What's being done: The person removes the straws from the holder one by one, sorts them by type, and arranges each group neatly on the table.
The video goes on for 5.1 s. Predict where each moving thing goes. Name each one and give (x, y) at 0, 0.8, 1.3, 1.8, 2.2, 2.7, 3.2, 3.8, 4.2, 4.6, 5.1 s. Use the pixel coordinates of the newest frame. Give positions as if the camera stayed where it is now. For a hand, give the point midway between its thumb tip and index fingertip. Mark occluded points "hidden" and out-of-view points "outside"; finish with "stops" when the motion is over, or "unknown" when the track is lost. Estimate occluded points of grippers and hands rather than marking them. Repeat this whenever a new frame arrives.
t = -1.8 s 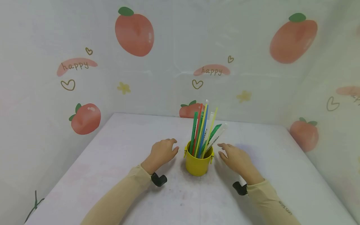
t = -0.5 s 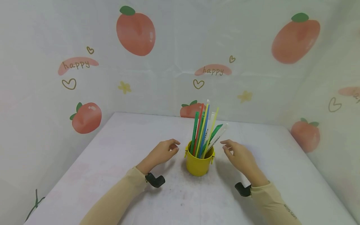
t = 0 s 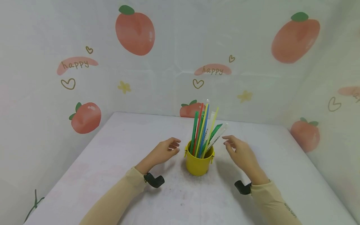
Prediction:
left hand: (178, 147) (182, 147) (185, 150) (185, 149) (186, 150) (186, 150) (186, 150) (187, 151) (189, 151) stops
right hand: (223, 141) (225, 138) (226, 136) (225, 134) (224, 133) (225, 134) (223, 137) (216, 135) (214, 133) (213, 131) (212, 130)

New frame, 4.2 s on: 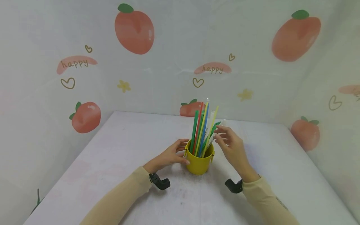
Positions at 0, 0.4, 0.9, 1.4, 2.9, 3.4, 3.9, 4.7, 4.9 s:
right hand: (214, 132) (213, 130) (212, 129) (212, 124) (204, 125) (202, 127) (202, 127) (204, 130) (204, 130)

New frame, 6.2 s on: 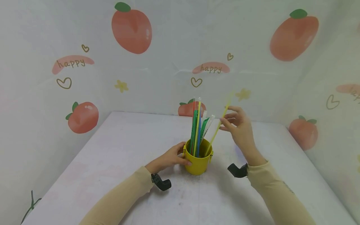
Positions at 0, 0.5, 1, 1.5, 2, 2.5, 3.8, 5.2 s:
yellow wrapped straw: (219, 126) (244, 112) (236, 126) (225, 141) (219, 150) (217, 153) stops
right hand: (222, 114) (249, 100) (240, 112) (226, 127) (220, 135) (217, 139) (215, 142) (216, 142)

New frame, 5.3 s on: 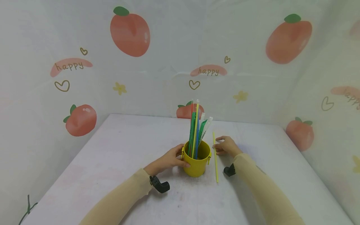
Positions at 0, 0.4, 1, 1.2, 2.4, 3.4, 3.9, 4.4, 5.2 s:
yellow wrapped straw: (195, 131) (195, 131) (195, 131) (195, 131) (195, 131) (195, 131) (195, 131) (195, 131) (183, 136)
right hand: (215, 144) (216, 142) (222, 124) (224, 120) (198, 124) (193, 129) (190, 133) (188, 138) (185, 142)

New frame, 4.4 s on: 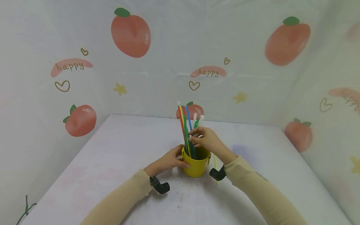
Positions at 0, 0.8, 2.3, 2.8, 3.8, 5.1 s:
yellow wrapped straw: (186, 133) (184, 135) (195, 130) (206, 121) (232, 117) (223, 149)
right hand: (188, 138) (185, 142) (193, 135) (204, 123) (229, 116) (223, 141)

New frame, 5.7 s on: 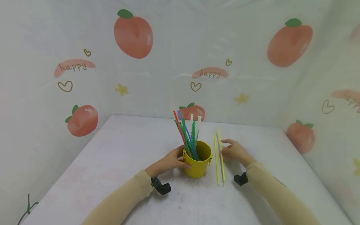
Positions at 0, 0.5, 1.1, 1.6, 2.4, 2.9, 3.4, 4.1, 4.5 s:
right hand: (220, 148) (219, 150) (219, 151) (218, 151) (218, 151) (218, 151) (218, 151) (219, 149) (219, 139)

